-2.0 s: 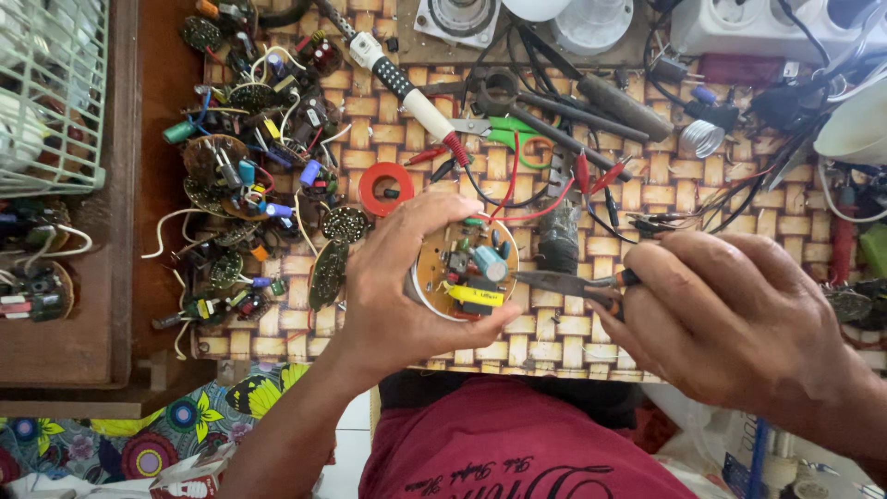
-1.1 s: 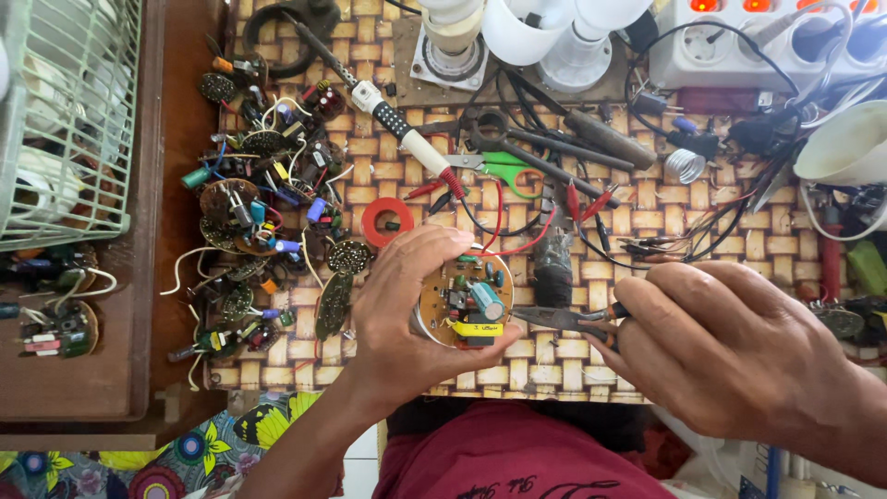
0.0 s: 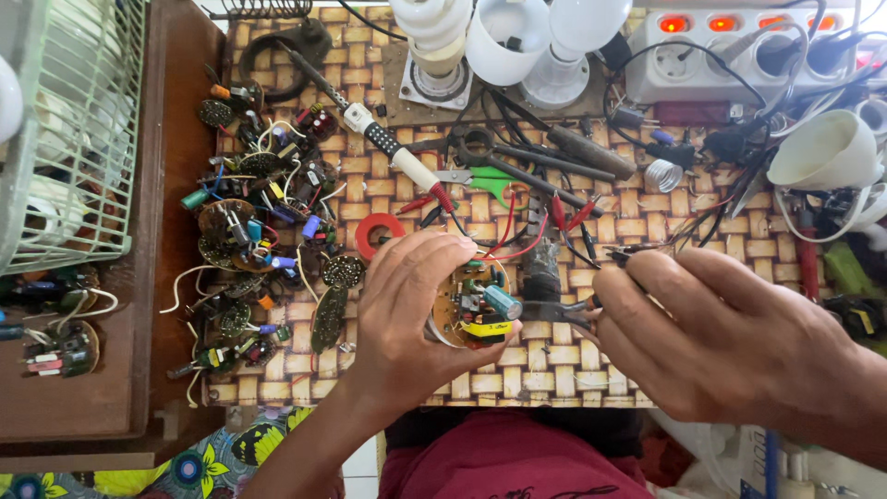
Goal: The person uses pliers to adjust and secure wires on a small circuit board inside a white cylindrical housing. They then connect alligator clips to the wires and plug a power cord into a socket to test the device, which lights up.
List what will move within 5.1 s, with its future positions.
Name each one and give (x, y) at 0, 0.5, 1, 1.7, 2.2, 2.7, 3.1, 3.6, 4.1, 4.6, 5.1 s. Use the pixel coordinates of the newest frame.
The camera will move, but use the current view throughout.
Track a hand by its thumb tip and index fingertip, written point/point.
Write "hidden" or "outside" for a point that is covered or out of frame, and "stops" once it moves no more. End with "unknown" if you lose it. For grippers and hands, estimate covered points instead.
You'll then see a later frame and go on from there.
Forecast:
white bulb housing with circuit board: (471, 304) (469, 306) (469, 305) (464, 301) (450, 296) (451, 295) (453, 294) (464, 298) (463, 302) (453, 299) (455, 299)
needle-nose pliers with black and orange handles: (579, 315) (583, 306) (585, 314) (575, 315) (569, 296) (570, 295) (568, 301) (580, 311) (572, 318) (577, 306) (574, 310)
left hand: (523, 324)/(468, 252) (521, 330)/(470, 257) (516, 329)/(464, 258) (513, 317)/(453, 259) (501, 323)/(437, 242) (502, 321)/(442, 242) (505, 319)/(446, 241) (518, 317)/(460, 251) (511, 333)/(458, 258) (505, 321)/(449, 245) (507, 324)/(456, 243)
right hand: (588, 324)/(627, 317) (568, 327)/(615, 324) (571, 329)/(640, 348) (568, 322)/(622, 378) (572, 316)/(599, 298) (577, 314)/(607, 283) (582, 317)/(606, 299) (580, 336)/(625, 328) (570, 318)/(637, 360) (581, 326)/(602, 307) (570, 333)/(608, 311)

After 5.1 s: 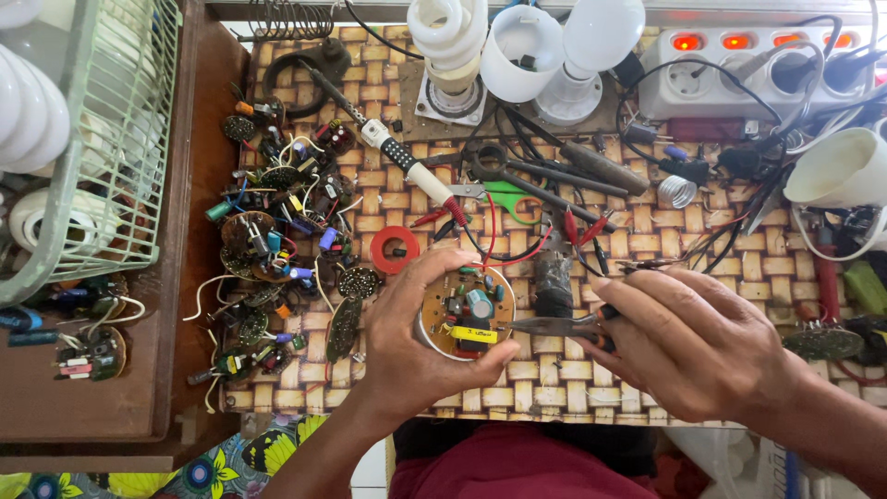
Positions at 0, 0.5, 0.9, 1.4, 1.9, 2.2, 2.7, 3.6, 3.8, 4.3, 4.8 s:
white bulb housing with circuit board: (464, 313) (471, 312) (483, 310) (477, 310) (483, 316) (492, 332) (478, 320) (487, 334) (489, 329) (493, 333) (498, 338)
needle-nose pliers with black and orange handles: (582, 327) (588, 329) (601, 326) (589, 327) (595, 337) (607, 343) (638, 296) (636, 281) stops
left hand: (515, 339)/(466, 258) (521, 337)/(475, 262) (531, 335)/(488, 257) (524, 340)/(478, 256) (529, 345)/(493, 265) (539, 365)/(505, 281) (532, 354)/(480, 269) (539, 389)/(494, 281) (540, 386)/(497, 274) (532, 393)/(499, 282) (555, 390)/(498, 289)
right hand: (578, 349)/(617, 328) (586, 350)/(635, 337) (607, 347)/(663, 341) (611, 334)/(633, 323) (607, 359)/(637, 330) (603, 368)/(660, 377) (632, 314)/(655, 316) (488, 394)/(525, 284) (494, 390)/(527, 286) (503, 387)/(536, 291) (514, 399)/(522, 292)

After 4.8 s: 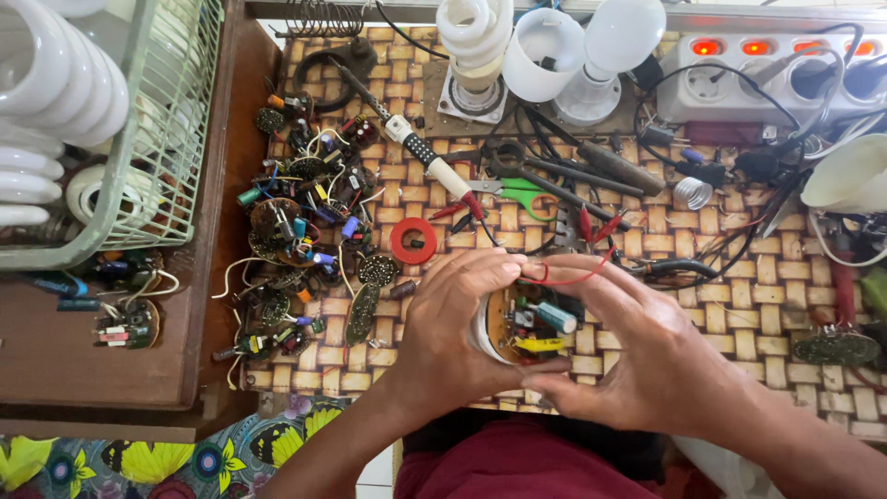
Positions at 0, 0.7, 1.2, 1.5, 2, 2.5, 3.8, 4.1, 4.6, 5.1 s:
white bulb housing with circuit board: (514, 322) (498, 309) (510, 292) (516, 299) (483, 319) (474, 322) (490, 319) stops
needle-nose pliers with black and orange handles: (654, 270) (642, 285) (643, 259) (722, 265) (625, 305) (617, 305) (618, 291) (574, 277) stops
left hand: (568, 374)/(516, 274) (552, 332)/(483, 263) (557, 313)/(497, 253) (559, 320)/(500, 261) (537, 342)/(462, 279) (530, 349)/(459, 279) (541, 336)/(473, 282) (536, 346)/(481, 284) (532, 342)/(481, 280) (538, 346)/(490, 280)
right hand: (528, 383)/(538, 281) (610, 292)/(632, 261) (650, 261)/(659, 253) (699, 289)/(722, 242) (621, 308)/(650, 294) (606, 306)/(633, 324) (605, 307)/(637, 309) (537, 364)/(548, 327) (507, 334)/(509, 332) (518, 333)/(518, 330)

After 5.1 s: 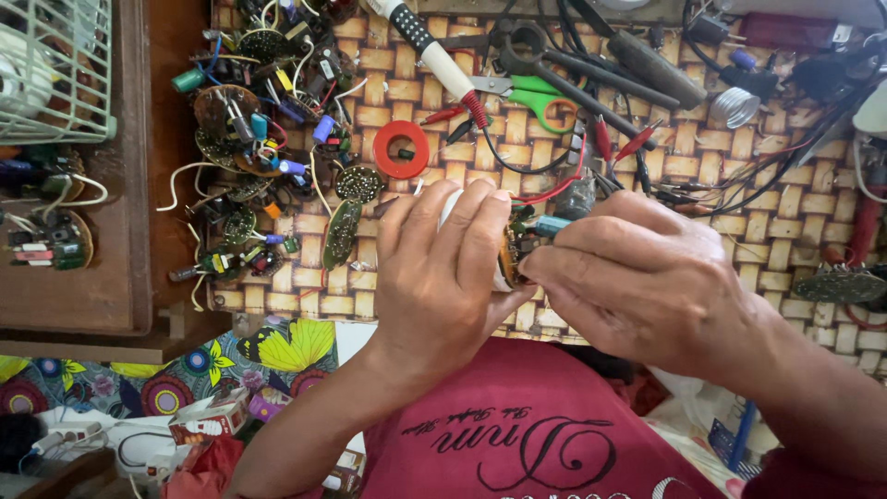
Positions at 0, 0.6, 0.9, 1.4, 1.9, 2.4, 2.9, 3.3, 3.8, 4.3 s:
white bulb housing with circuit board: (502, 248) (503, 242) (492, 238) (487, 236) (488, 234) (490, 235) (488, 236) (497, 232) (512, 233) (510, 234)
left hand: (553, 283)/(500, 203) (557, 276)/(505, 197) (554, 279)/(508, 196) (545, 253)/(509, 193) (541, 251)/(509, 194) (547, 275)/(501, 191) (555, 259)/(502, 189) (567, 254)/(505, 185) (569, 265)/(513, 192) (560, 275)/(509, 193)
right hand: (531, 269)/(531, 264) (546, 264)/(533, 263) (542, 261)/(538, 269) (546, 269)/(534, 262) (536, 268)/(528, 260) (528, 246)/(530, 239) (545, 240)/(536, 242) (558, 235)/(541, 239) (549, 260)/(546, 259) (532, 243)/(550, 250)

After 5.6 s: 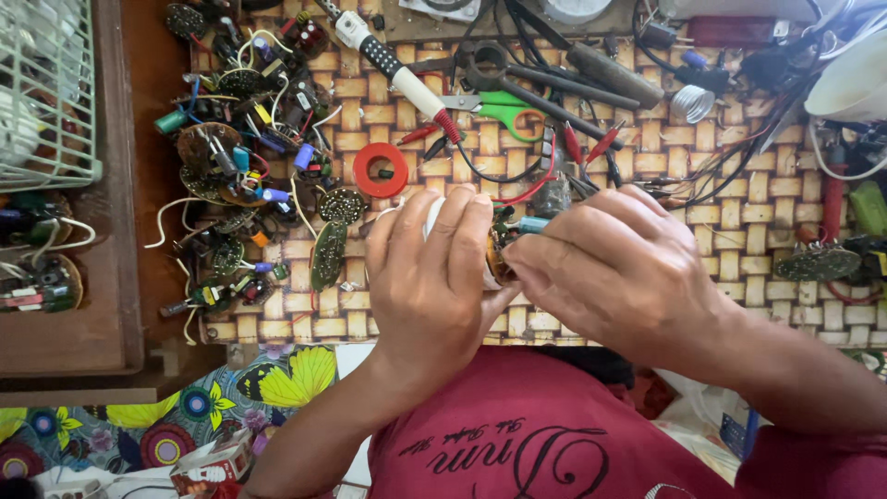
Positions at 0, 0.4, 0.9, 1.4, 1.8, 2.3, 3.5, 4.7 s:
white bulb housing with circuit board: (482, 245) (483, 237) (494, 232) (485, 232) (478, 228) (483, 231) (463, 226) (476, 220)
needle-nose pliers with black and orange handles: hidden hidden (625, 217) (620, 217) (672, 202) (602, 270) (580, 259) (565, 260)
left hand: (539, 276)/(479, 207) (549, 264)/(478, 197) (542, 271)/(480, 198) (527, 253)/(463, 191) (526, 259)/(464, 189) (544, 259)/(477, 188) (549, 251)/(484, 184) (508, 212)/(508, 185)
right hand: (515, 251)/(520, 251) (516, 263)/(522, 255) (703, 177)/(704, 193) (614, 235)/(642, 238) (688, 227)/(679, 232) (595, 276)/(621, 272) (569, 268)/(589, 249) (538, 266)/(562, 262)

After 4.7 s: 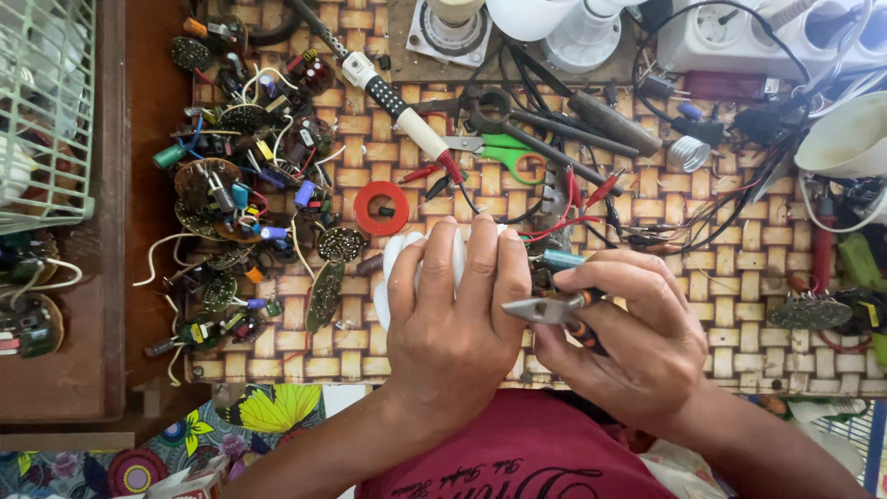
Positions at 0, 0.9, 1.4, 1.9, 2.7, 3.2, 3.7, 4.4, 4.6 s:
needle-nose pliers with black and orange handles: (565, 313) (584, 299) (585, 302) (590, 302) (587, 309) (603, 293) (580, 290) (579, 300) (585, 311)
left hand: (511, 268)/(511, 240) (549, 316)/(507, 232) (521, 320)/(500, 226) (501, 258)/(499, 234) (501, 265)/(506, 240) (544, 316)/(476, 221) (536, 309)/(493, 230) (531, 316)/(496, 229) (523, 297)/(498, 229)
right hand: (538, 318)/(562, 314) (571, 304)/(606, 303) (576, 312)/(617, 309) (579, 328)/(618, 323) (582, 323)/(659, 372) (599, 326)/(626, 314) (580, 317)/(633, 291) (583, 332)/(644, 325) (585, 340)/(633, 334)

